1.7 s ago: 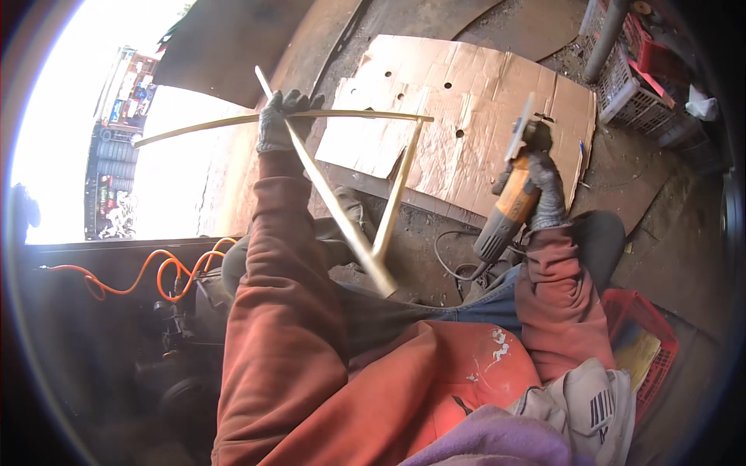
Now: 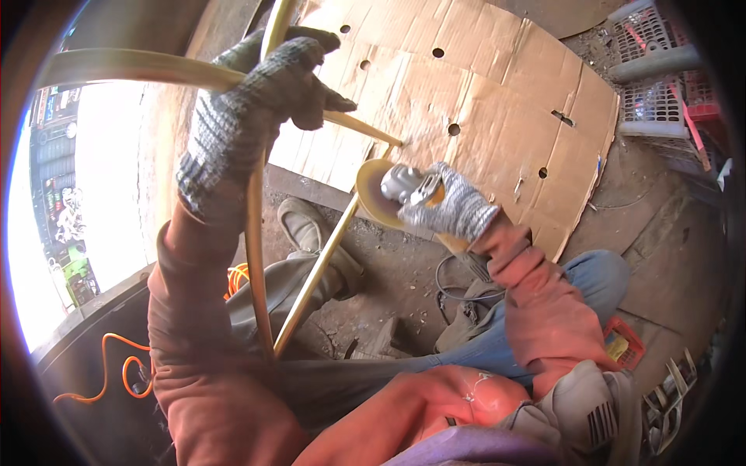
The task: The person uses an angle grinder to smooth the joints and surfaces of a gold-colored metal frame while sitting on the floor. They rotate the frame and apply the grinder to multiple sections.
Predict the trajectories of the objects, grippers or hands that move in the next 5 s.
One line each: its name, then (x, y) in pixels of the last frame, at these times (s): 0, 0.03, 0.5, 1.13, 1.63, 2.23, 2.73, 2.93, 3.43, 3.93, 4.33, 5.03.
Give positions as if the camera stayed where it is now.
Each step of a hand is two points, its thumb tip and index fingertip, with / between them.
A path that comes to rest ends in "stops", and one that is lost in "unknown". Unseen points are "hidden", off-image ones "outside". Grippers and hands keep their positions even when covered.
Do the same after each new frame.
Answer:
gold metal tube frame: (328, 250) (334, 247) (342, 239) (339, 237) (307, 247) (289, 249) (295, 241) (301, 234) (272, 225) (255, 213) (256, 214) (251, 190)
orange angle grinder: (427, 206) (434, 198) (435, 187) (434, 187) (400, 245) (383, 242) (387, 226) (412, 221) (390, 248) (379, 229) (383, 236) (388, 233)
left hand: (315, 37)/(335, 43) (331, 37)/(347, 42) (376, 43)/(375, 52) (426, 35)/(410, 48) (206, 75)/(225, 65) (204, 106)/(213, 103) (207, 111)/(221, 108) (209, 107)/(225, 105) (215, 116)/(228, 112) (221, 111)/(233, 110) (221, 102)/(233, 101) (213, 129)/(224, 127)
right hand: (402, 225)/(411, 188) (409, 217)/(417, 182) (409, 198)/(427, 175) (412, 191)/(426, 172) (386, 265)/(379, 227) (368, 267)/(371, 225) (373, 223)/(375, 203) (391, 193)/(404, 186) (375, 250)/(381, 214) (368, 226)/(379, 194) (372, 228)/(381, 200) (377, 209)/(389, 197)

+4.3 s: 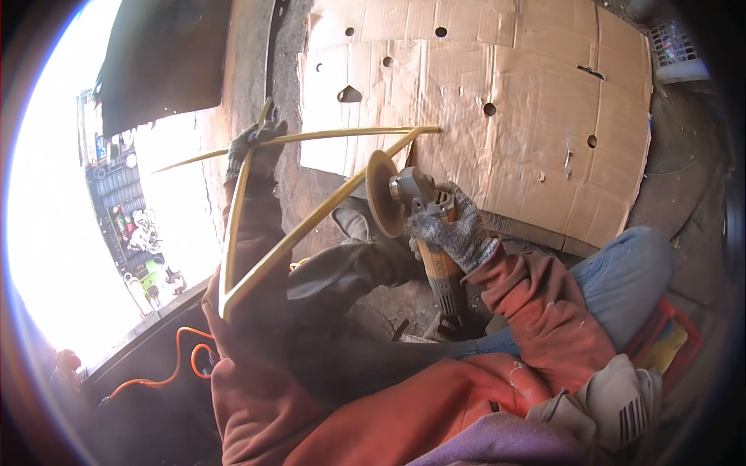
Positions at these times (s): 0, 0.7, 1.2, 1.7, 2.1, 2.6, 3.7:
gold metal tube frame: (317, 214) (310, 193) (299, 157) (289, 147) (291, 160) (293, 164) (300, 144)
orange angle grinder: (429, 227) (436, 223) (430, 221) (412, 209) (402, 214) (410, 219) (424, 204)
left hand: (265, 119)/(277, 115) (263, 144)/(273, 140) (261, 136)/(271, 133) (265, 119)/(274, 118) (264, 135)/(272, 134) (262, 142)/(269, 142) (269, 122)/(275, 123)
right hand: (416, 220)/(426, 191) (421, 201)/(434, 187) (416, 204)/(429, 191) (405, 185)/(411, 167) (379, 200)/(390, 176) (387, 212)/(405, 184) (424, 171)/(425, 173)

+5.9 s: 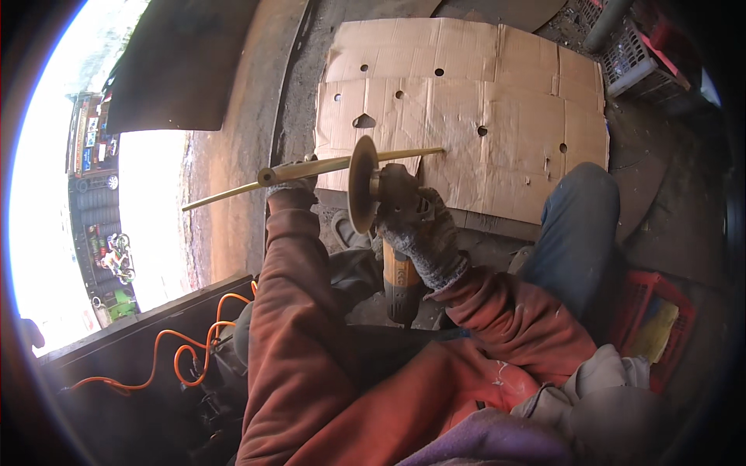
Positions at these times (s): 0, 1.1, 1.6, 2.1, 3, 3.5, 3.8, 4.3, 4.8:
gold metal tube frame: (317, 167) (310, 176) (337, 195) (362, 237) (382, 262) (363, 251) (362, 250) (367, 244) (373, 235)
orange angle grinder: (397, 224) (404, 230) (434, 234) (453, 228) (450, 273) (452, 247) (429, 288) (430, 291) (431, 284)
left hand: (307, 150)/(307, 154) (308, 163)/(308, 168) (310, 176)/(312, 183) (298, 180)/(296, 185) (291, 157)/(299, 157) (288, 132)/(292, 128) (272, 137)/(278, 135) (284, 87)/(289, 84) (305, 67)/(313, 65)
right hand: (424, 192)/(394, 186) (404, 211)/(403, 198) (430, 248)/(431, 210) (441, 248)/(441, 209) (449, 298)/(439, 256) (447, 270)/(447, 232) (430, 318)/(416, 286) (428, 318)/(415, 291) (437, 312)/(426, 271)

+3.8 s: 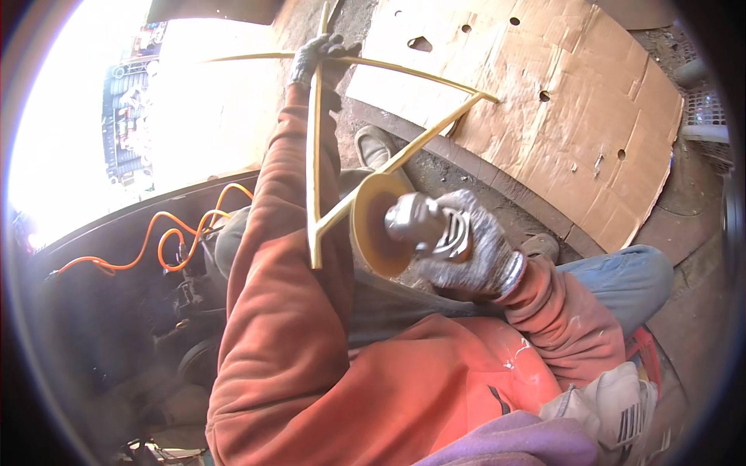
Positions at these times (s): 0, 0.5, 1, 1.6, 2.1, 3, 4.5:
gold metal tube frame: (382, 171) (387, 165) (395, 158) (411, 144) (421, 136) (411, 137) (355, 181)
orange angle grinder: (431, 231) (431, 235) (434, 228) (439, 205) (433, 194) (437, 193) (440, 191)
left hand: (319, 35)/(327, 35) outside outside outside outside outside outside
right hand: (421, 265)/(419, 224) (420, 263)/(415, 229) (431, 261)/(433, 211) (432, 225)/(424, 191) (422, 219)/(415, 186) (431, 217)/(441, 180) (432, 209)/(434, 175)

